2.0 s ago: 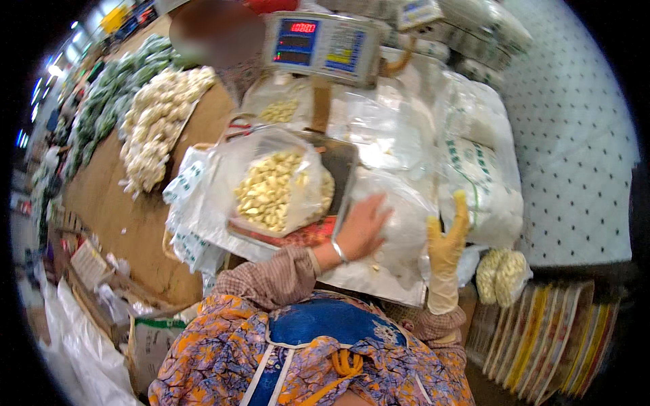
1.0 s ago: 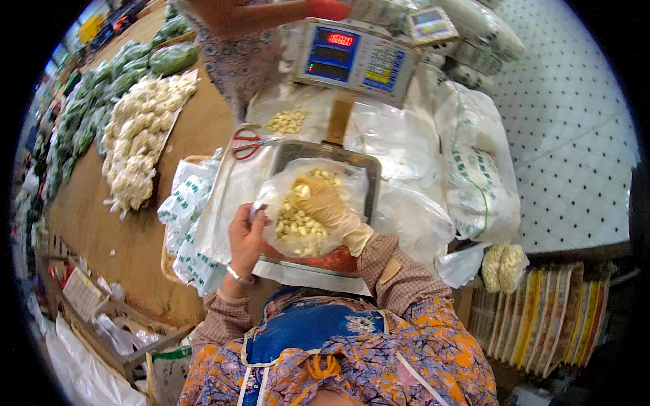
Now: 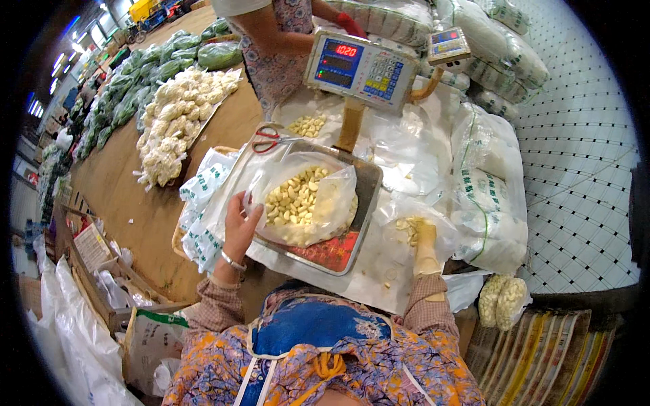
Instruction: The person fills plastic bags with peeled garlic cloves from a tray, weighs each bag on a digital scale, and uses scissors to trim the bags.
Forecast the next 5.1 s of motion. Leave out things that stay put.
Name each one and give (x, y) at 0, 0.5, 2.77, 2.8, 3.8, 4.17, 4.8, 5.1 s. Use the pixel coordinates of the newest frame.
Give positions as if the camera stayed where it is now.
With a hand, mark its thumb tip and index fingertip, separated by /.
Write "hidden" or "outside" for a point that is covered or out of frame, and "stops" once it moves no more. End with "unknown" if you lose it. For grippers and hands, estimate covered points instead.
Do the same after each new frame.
clear plastic bag full of peeled garlic: (302, 200) (313, 195) (314, 223) (315, 224) (312, 226) (312, 226) (300, 220) (282, 217)
left hand: (262, 203)/(254, 194) (271, 175)/(270, 174) (312, 190)/(313, 211) (310, 189)/(309, 211) (301, 184)/(303, 198) (322, 216)/(323, 210) (317, 215)/(320, 209) (242, 192)/(247, 206)
right hand: (419, 219)/(414, 221) (342, 186)/(354, 165) (358, 165)/(345, 166) (360, 168)/(348, 169) (324, 214)/(327, 214) (319, 203)/(319, 207) (325, 195)/(326, 192) (355, 205)/(350, 199)

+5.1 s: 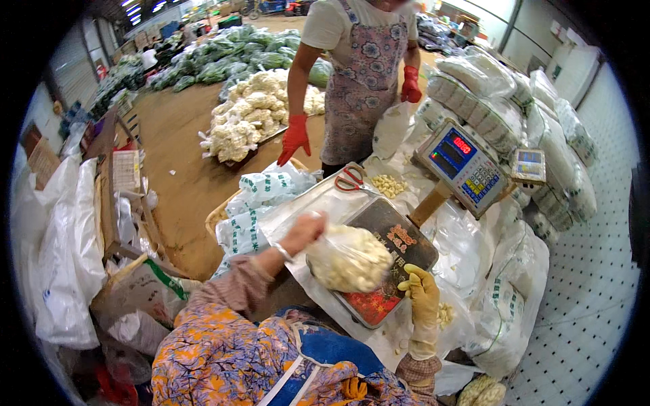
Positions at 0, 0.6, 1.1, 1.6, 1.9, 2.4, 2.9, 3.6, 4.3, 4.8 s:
clear plastic bag full of peeled garlic: (348, 259) (231, 298) (215, 241) (337, 236) (372, 364) outside (348, 393) (348, 393) (348, 393) hidden
thin clear plastic bag: (448, 316) (448, 316) (448, 316) (448, 316) (448, 316) (448, 316) (448, 316) (430, 308) (452, 329) (397, 265)
handful of peeled garlic cloves: (445, 315) (445, 315) (445, 315) (445, 315) (445, 315) (445, 315) (445, 315) (445, 315) (436, 318) (389, 261)
left hand: (323, 221)/(318, 234) (206, 260)/(210, 267) (221, 238)/(218, 247) (291, 219)/(284, 227) (345, 251)/(350, 256) (383, 323)/(383, 326) (387, 342)/(389, 341) (418, 293)/(427, 275) (426, 287)/(425, 289) (363, 226)/(370, 227)
right hand: (410, 274)/(407, 267) (383, 250)/(376, 248) (344, 215)/(343, 215) (311, 230)/(315, 221) (389, 372)/(387, 377) outside (440, 376)/(437, 383) (436, 325)/(445, 322) (486, 345)/(496, 338) (425, 290)/(426, 281)

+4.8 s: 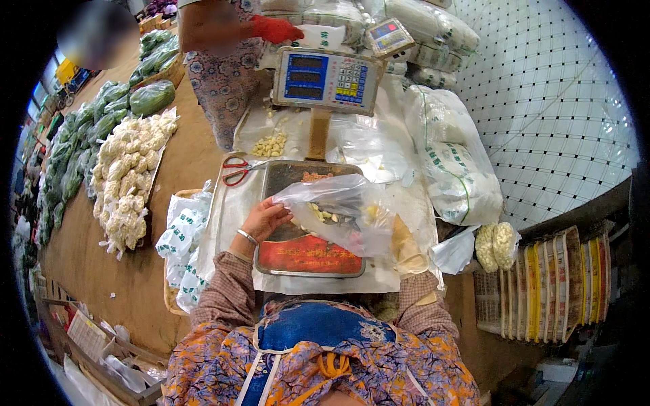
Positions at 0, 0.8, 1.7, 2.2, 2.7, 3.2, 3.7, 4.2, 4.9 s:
thin clear plastic bag: (335, 211) (306, 211) (310, 209) (305, 201) (326, 201) stops
white garlic pack with green print: hidden hidden hidden hidden (460, 170) (461, 165) (457, 165) (455, 133) (434, 200)
handful of peeled garlic cloves: (325, 214) hidden (289, 219) (288, 211) (308, 205) stops
left hand: (279, 203)/(285, 198) (267, 205)/(263, 199) (255, 191)/(271, 189) (233, 200)/(244, 204) (242, 188)/(231, 175) (325, 191)/(323, 179) (306, 210)/(304, 201) (403, 174)/(392, 128) (402, 205)/(405, 180)
right hand: (377, 213)/(371, 205) (358, 224)/(359, 220) (389, 198)/(384, 190) (346, 195)/(341, 182) (445, 165)/(446, 164) (436, 160)/(435, 158) (447, 171)/(446, 166) (486, 131)/(483, 122) (449, 234)/(443, 229)

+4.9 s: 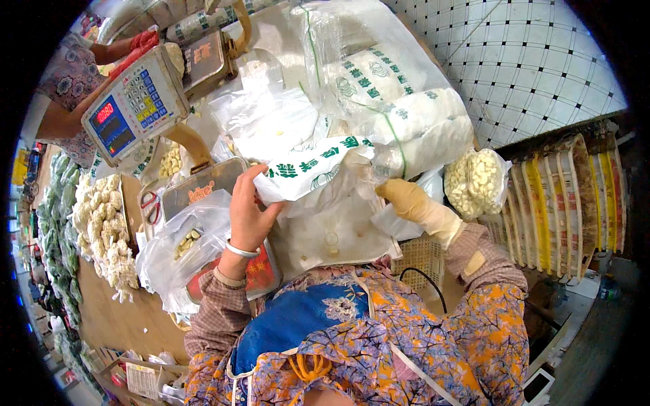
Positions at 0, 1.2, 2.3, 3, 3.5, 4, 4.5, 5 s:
white garlic pack with green print: (320, 178) (312, 179) (306, 183) (313, 181) (294, 182) (285, 178) (278, 204) (287, 191)
black-handled scissors: hidden (344, 259) (354, 171) (367, 194) (374, 206) stops
strip of white plastic packaging: hidden hidden hidden hidden (223, 173) (217, 238) (240, 149) (315, 120)
left hand: (280, 199)/(266, 168) (295, 160)/(290, 160) (282, 154)/(276, 156) (294, 163)/(289, 165) (203, 153)/(213, 158) (161, 233)/(174, 246) (213, 45)/(242, 55) (316, 207)/(309, 212)
right hand: (386, 192)/(377, 188) (352, 259)/(330, 258) (369, 183)/(359, 156) (364, 203)/(361, 183) (324, 153)/(320, 151) (311, 160)/(303, 153) (295, 180)/(287, 180) (334, 92)/(324, 106)

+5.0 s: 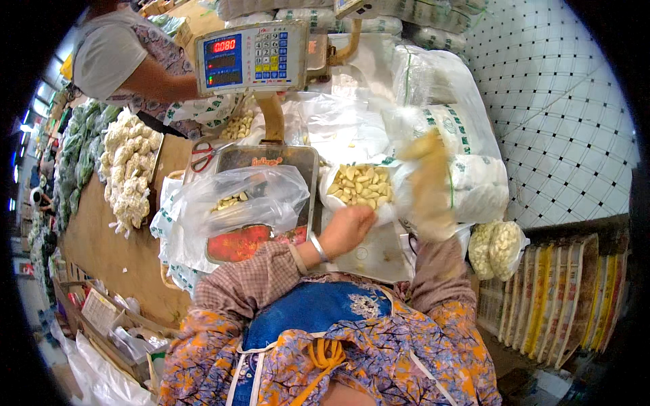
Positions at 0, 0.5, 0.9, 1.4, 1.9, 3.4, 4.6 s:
thin clear plastic bag: (239, 206) (239, 206) (239, 206) (239, 206) (239, 206) (238, 218) (184, 185)
white garlic pack with green print: (359, 195) (372, 193) (375, 192) (378, 193) (403, 196) (378, 234) (249, 229)
strip of white plastic packaging: (408, 147) (517, 110) (320, 184) (158, 209) (154, 233) hidden hidden
left hand: (377, 219)/(369, 220) (375, 225)/(367, 224) (382, 227)/(387, 209) (207, 195)/(221, 191) (159, 240)/(150, 242) (257, 209)/(256, 189) (236, 164)/(241, 163)
right hand: (431, 133)/(420, 139) (520, 136)/(521, 125) (375, 216)/(374, 184) (422, 184)/(428, 165) (435, 176)/(439, 167) (443, 214)/(438, 203) (219, 193)/(225, 183)

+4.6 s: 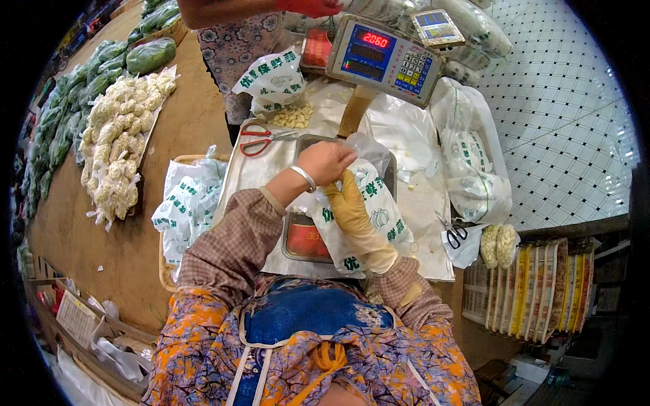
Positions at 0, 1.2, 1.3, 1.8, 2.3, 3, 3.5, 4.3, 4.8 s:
thin clear plastic bag: (355, 167) (340, 179) (337, 178) stops
white garlic pack with green print: (361, 221) (349, 217) (349, 215) (354, 217) (353, 215) (372, 217) (371, 229) (378, 231) (383, 223)
left hand: (351, 156)/(346, 155) (313, 243)/(309, 227) (316, 241)/(315, 227) (328, 260)/(319, 250) (329, 218)/(329, 218) (346, 204)/(356, 207) (343, 205)/(353, 205) (342, 202)/(357, 204) (343, 199)/(361, 197)
right hand: (325, 183)/(327, 173) (383, 197)/(382, 188) (384, 195)/(381, 192) (384, 205)/(389, 193) (371, 188)/(365, 188) (392, 194)/(381, 189) (390, 209)/(383, 195) (399, 208)/(395, 191) (402, 194)/(400, 181)

